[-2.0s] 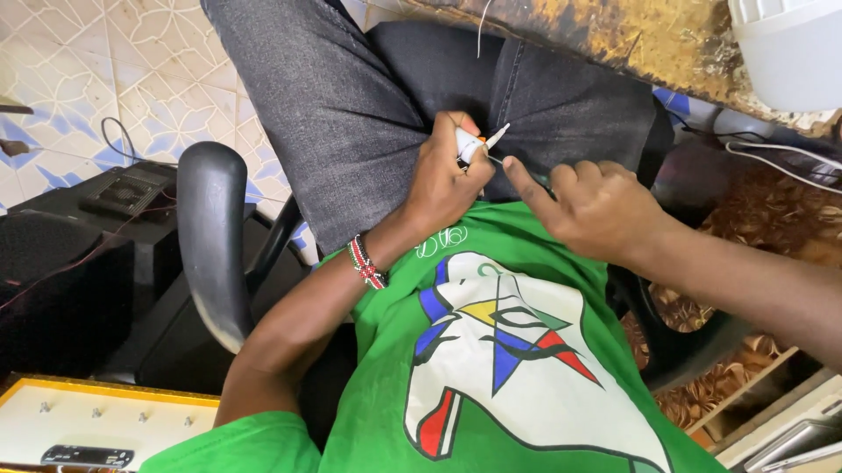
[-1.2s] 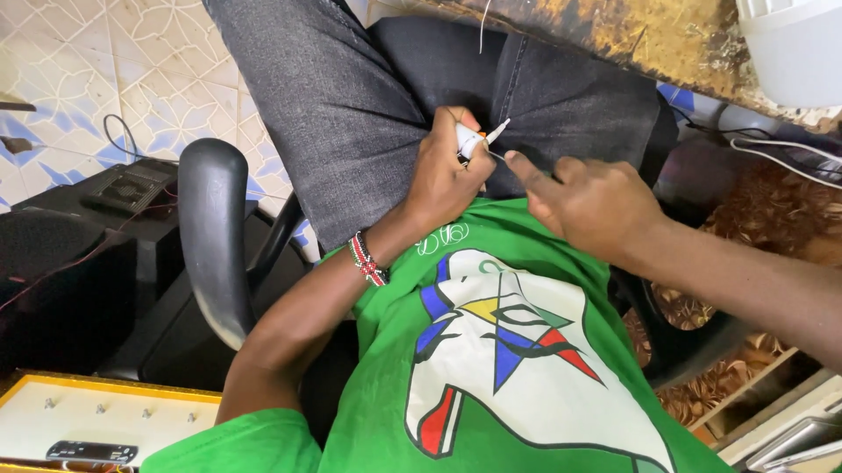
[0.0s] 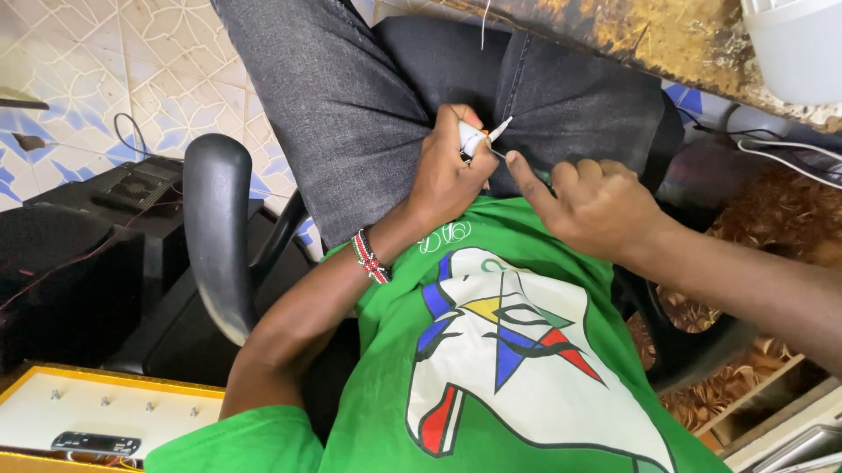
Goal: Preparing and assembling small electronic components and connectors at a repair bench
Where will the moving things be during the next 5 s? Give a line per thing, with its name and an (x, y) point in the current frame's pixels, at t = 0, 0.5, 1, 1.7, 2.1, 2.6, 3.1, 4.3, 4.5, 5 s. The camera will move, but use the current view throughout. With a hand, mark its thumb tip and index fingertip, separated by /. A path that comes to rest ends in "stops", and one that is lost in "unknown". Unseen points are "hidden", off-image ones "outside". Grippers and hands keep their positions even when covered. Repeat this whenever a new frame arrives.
white plastic housing with orange button and cable sleeve: (474, 138) (474, 139) (475, 138) (523, 218) (586, 296) (596, 317) (567, 393) (547, 369) (550, 354) (547, 374)
green-handled screwdriver: (531, 172) (532, 179) (523, 168) outside outside outside outside outside (752, 287) (791, 315)
left hand: (483, 144)/(475, 128) (483, 144)/(475, 127) (484, 143)/(476, 126) (534, 232)/(542, 203) (609, 325)/(625, 278) (620, 351)/(638, 301) (616, 472)/(592, 330) (593, 446)/(584, 329) (600, 448)/(589, 325) outside/(590, 335)
right hand: (554, 188)/(511, 157) (534, 182)/(516, 154) (534, 183)/(519, 156) (716, 264)/(777, 197) (725, 321)/(705, 258) (747, 363)/(735, 297) (795, 401)/outside (732, 290)/(778, 272) (662, 393)/(646, 333) (652, 397)/(651, 345)

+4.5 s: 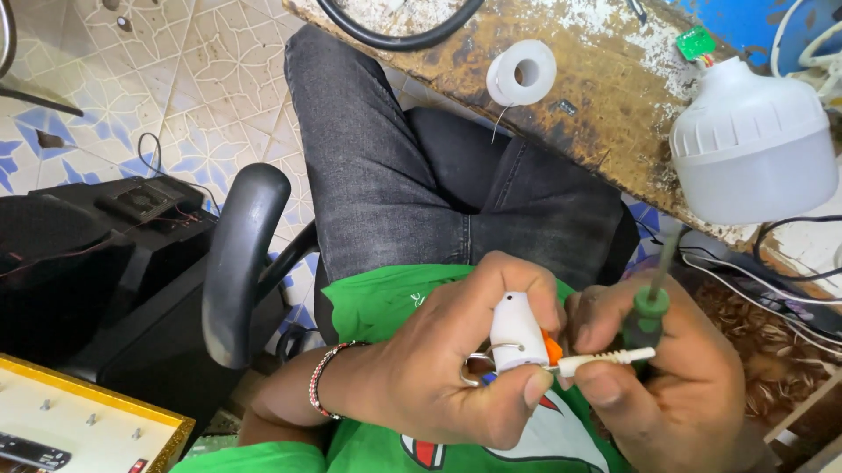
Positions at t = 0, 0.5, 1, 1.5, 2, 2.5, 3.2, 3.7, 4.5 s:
white plastic housing with orange button and cable sleeve: (522, 338) (520, 342) (520, 344) (514, 345) (452, 244) (456, 243) (448, 233) (442, 230) (440, 226)
green-handled screwdriver: (650, 305) (665, 314) (670, 321) (658, 326) (499, 273) (494, 261) (489, 250) (474, 240) (487, 244)
left hand: (550, 382)/(550, 319) (537, 403)/(550, 320) (546, 393)/(546, 322) (540, 385)/(538, 325) (458, 253)/(453, 233) (465, 252)/(455, 229) (457, 239)/(446, 220) (451, 236)/(440, 217) (451, 232)/(439, 214)
right hand: (593, 367)/(588, 340) (585, 358)/(589, 342) (583, 364)/(589, 343) (589, 374)/(595, 340) (523, 300)/(502, 273) (519, 281)/(491, 261) (492, 256)/(482, 246) (500, 252)/(465, 237) (484, 246)/(471, 239)

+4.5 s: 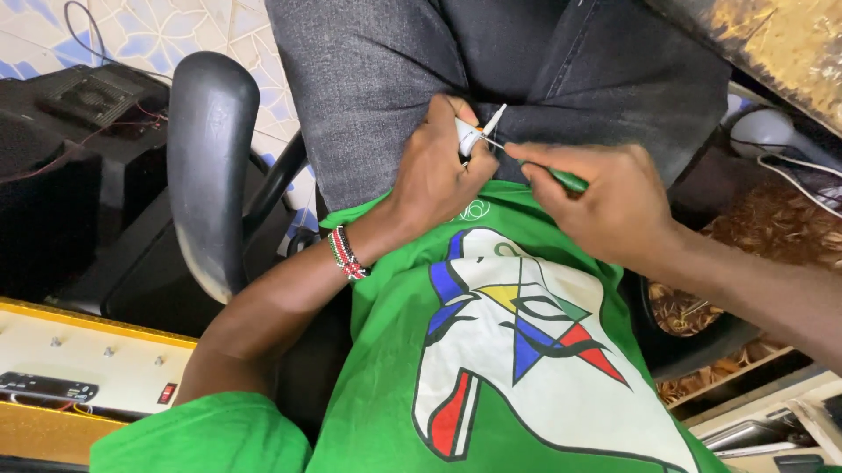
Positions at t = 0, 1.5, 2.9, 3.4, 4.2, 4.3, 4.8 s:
green-handled screwdriver: (539, 167) (522, 154) (520, 148) (522, 151) (540, 156) (521, 152) (516, 150)
right hand: (535, 169)/(516, 159) (543, 167)/(514, 154) (544, 168)/(511, 146) (555, 166)/(510, 147) (530, 160)/(511, 140) (534, 163)/(517, 141) (541, 170)/(518, 156)

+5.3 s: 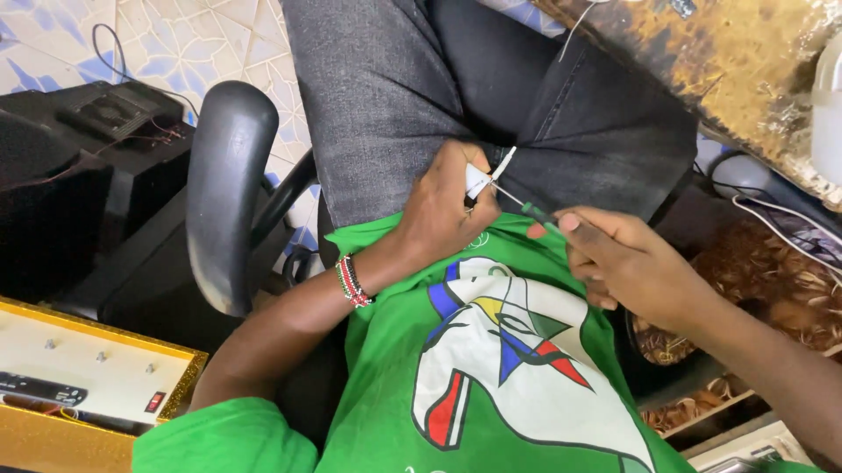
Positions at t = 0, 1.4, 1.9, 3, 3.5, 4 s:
white plastic housing with orange button and cable sleeve: (479, 180) (647, 381) (620, 284) (668, 275) (653, 267) (644, 263)
green-handled screwdriver: (534, 212) (841, 357) outside outside outside outside
left hand: (483, 190)/(479, 168) (700, 436)/(646, 365) (636, 313)/(613, 273) (682, 297)/(666, 269) (672, 287)/(649, 257) (665, 282)/(640, 255)
right hand: (561, 219)/(531, 242) outside/(795, 333) outside outside outside outside

